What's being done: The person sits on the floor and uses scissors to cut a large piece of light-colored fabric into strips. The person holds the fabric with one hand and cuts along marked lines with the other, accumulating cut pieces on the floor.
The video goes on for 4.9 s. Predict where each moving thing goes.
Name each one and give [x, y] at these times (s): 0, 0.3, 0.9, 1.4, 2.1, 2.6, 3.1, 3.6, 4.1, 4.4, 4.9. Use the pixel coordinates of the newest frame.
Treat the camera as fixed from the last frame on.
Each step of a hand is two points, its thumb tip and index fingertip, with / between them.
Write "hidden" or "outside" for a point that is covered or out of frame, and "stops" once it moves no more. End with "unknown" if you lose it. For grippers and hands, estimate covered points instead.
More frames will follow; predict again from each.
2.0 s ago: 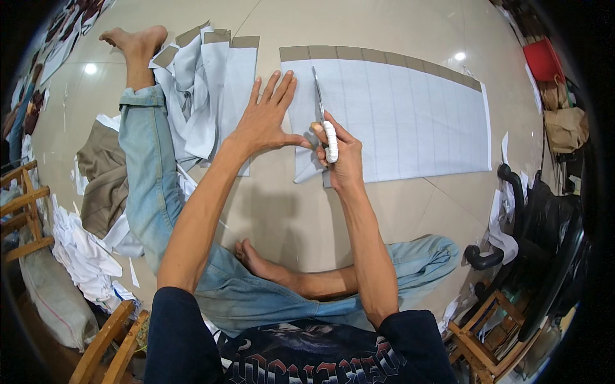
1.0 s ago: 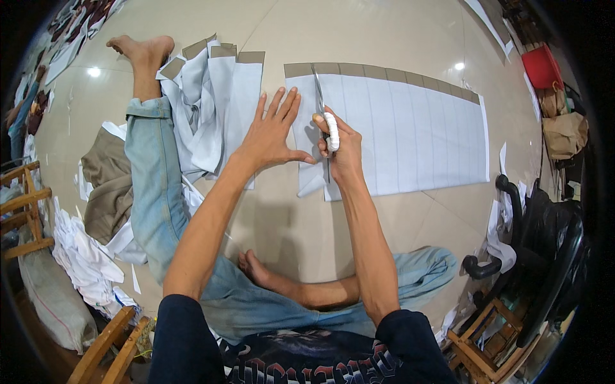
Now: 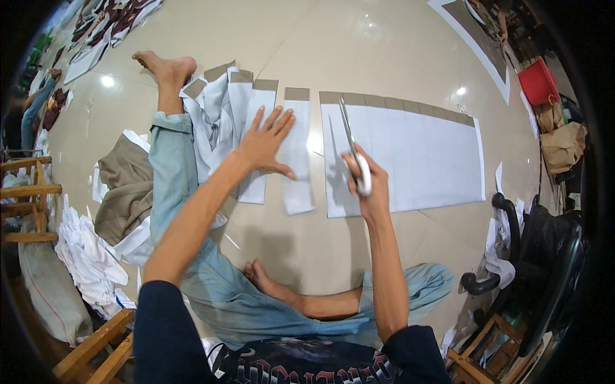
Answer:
scissors with white-wrapped handle: [355, 154] [391, 241] [364, 248] [360, 240] [355, 241] [355, 243] [356, 222] [356, 223] [357, 204] stops
pale fabric strip with brown tip: [297, 151] [245, 128] [262, 132] stops
left hand: [292, 177]/[291, 115] [230, 157]/[243, 98] [329, 211]/[342, 223] [343, 202]/[338, 212] stops
right hand: [350, 161]/[352, 146] [388, 251]/[390, 231] [371, 256]/[364, 241] [361, 249]/[357, 232] [351, 251]/[353, 232] [351, 251]/[353, 233] [353, 229]/[353, 214] [352, 229]/[352, 214] [354, 210]/[353, 198] stops

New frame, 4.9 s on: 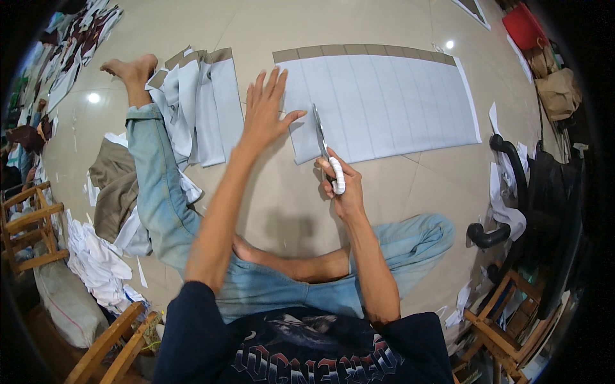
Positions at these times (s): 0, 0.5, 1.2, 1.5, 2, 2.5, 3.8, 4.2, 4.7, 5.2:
scissors with white-wrapped handle: [328, 156] [323, 140] [320, 123] [320, 124] [320, 116] [317, 111] [308, 83] [308, 80] [386, 204] [383, 193]
large pale lined fabric with brown border: [380, 102] [377, 99] [375, 98] [370, 99] hidden hidden [368, 93] [372, 93] [389, 97] [389, 97]
pale fabric strip with brown tip: hidden hidden hidden hidden hidden hidden hidden [298, 104] [225, 97] [230, 94]
left hand: [306, 116]/[283, 71] [298, 129]/[285, 71] stops
right hand: [323, 163]/[325, 150] [316, 145]/[320, 136] [314, 129]/[320, 120] [312, 129]/[319, 120] [315, 122]/[319, 115] [310, 116]/[316, 109] [301, 88]/[307, 82] [304, 86]/[310, 79] [381, 213]/[386, 191] [381, 205]/[379, 188]

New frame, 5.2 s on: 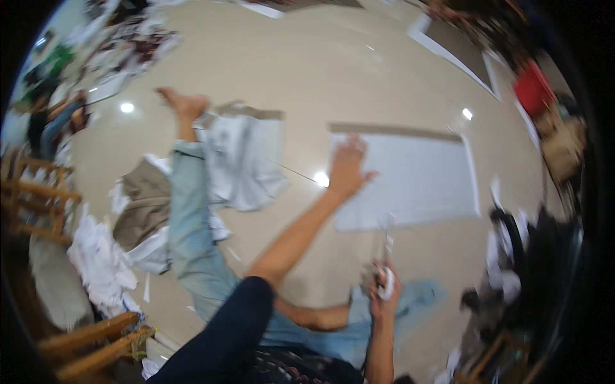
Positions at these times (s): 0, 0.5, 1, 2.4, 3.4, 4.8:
scissors with white-wrapped handle: [387, 262] [387, 258] [354, 275] [332, 258] [333, 248] [331, 229]
large pale lined fabric with brown border: [406, 179] [406, 179] [406, 179] [377, 181] stops
left hand: [375, 174]/[361, 142] [342, 166]/[327, 136] [327, 250]/[334, 248] [321, 226]/[319, 234] [319, 227]/[319, 235] [311, 224]/[316, 230]
right hand: [384, 272]/[385, 257] [385, 267]/[389, 252] [359, 282]/[359, 268] [325, 265]/[332, 249] [329, 253]/[332, 240] [328, 235]/[330, 224]

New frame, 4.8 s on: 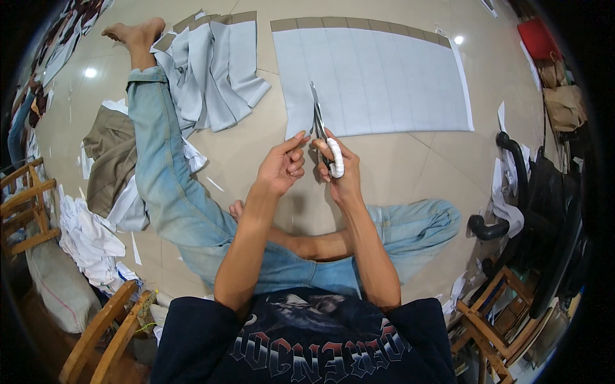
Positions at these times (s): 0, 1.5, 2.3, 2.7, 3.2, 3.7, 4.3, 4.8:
scissors with white-wrapped handle: [325, 137] [322, 120] [320, 105] [316, 97] [316, 81] [315, 75] [313, 65] [310, 56]
left hand: [300, 133]/[307, 140] [286, 105]/[280, 42] stops
right hand: [322, 144]/[323, 132] [316, 124]/[318, 115] [314, 109]/[318, 102] [308, 103]/[314, 95] [311, 86]/[314, 79] [312, 80]/[314, 73] [310, 69]/[312, 64] [307, 60]/[308, 55]

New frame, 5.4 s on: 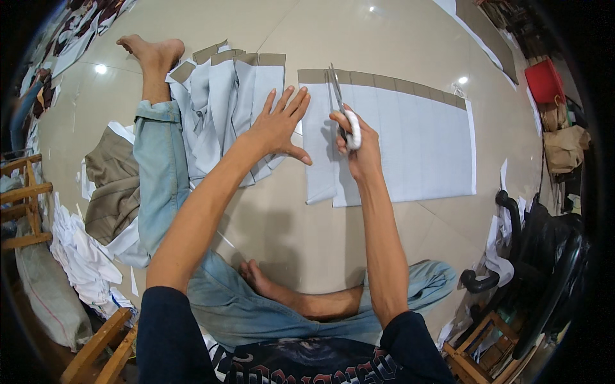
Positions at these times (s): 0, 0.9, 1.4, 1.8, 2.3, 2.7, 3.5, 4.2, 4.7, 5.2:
scissors with white-wrapped handle: [343, 110] [366, 253] [366, 228] [360, 227] [360, 230] [360, 231] [362, 223] [359, 218] [360, 208] [356, 196]
pale fabric strip with brown tip: [316, 136] [262, 113] stops
left hand: [305, 167]/[305, 95] [348, 220]/[341, 208] [344, 189]/[340, 200] [346, 192]/[341, 202] [347, 193]/[344, 199] [347, 192]/[343, 199] [345, 192]/[340, 201] [347, 193]/[341, 203] [345, 193]/[338, 203] [340, 190]/[344, 193]
right hand: [342, 118]/[342, 107] [373, 263]/[368, 246] [369, 238]/[364, 220] [359, 237]/[359, 216] [356, 239]/[358, 218] [355, 240]/[358, 219] [360, 233]/[358, 214] [355, 225]/[356, 207] [359, 217]/[357, 199] [360, 202]/[351, 188]

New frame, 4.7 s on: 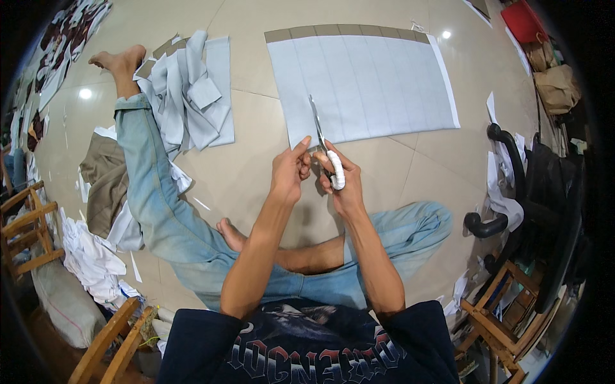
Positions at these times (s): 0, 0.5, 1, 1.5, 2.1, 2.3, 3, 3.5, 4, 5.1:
scissors with white-wrapped handle: [325, 150] [324, 142] [309, 138] [322, 136] [324, 140] [323, 141] [322, 133] [320, 129] [320, 128] [313, 101]
large pale lined fabric with brown border: [362, 82] [382, 81] [375, 79] [367, 81] [364, 78] [364, 78] [365, 81] [362, 79] hidden hidden
left hand: [307, 138]/[304, 150] [303, 137]/[311, 141] [289, 133]/[293, 145] [303, 134]/[305, 145] [304, 138]/[304, 151] [304, 138]/[304, 152] [293, 111]/[277, 56] [295, 111]/[277, 54] unknown
right hand: [322, 157]/[323, 143] [327, 146]/[319, 136] [308, 144]/[310, 129] [326, 143]/[321, 131] [319, 146]/[323, 132] [317, 147]/[321, 132] [317, 139]/[319, 127] [315, 136]/[319, 123] [314, 132]/[318, 121] [305, 105]/[311, 96]

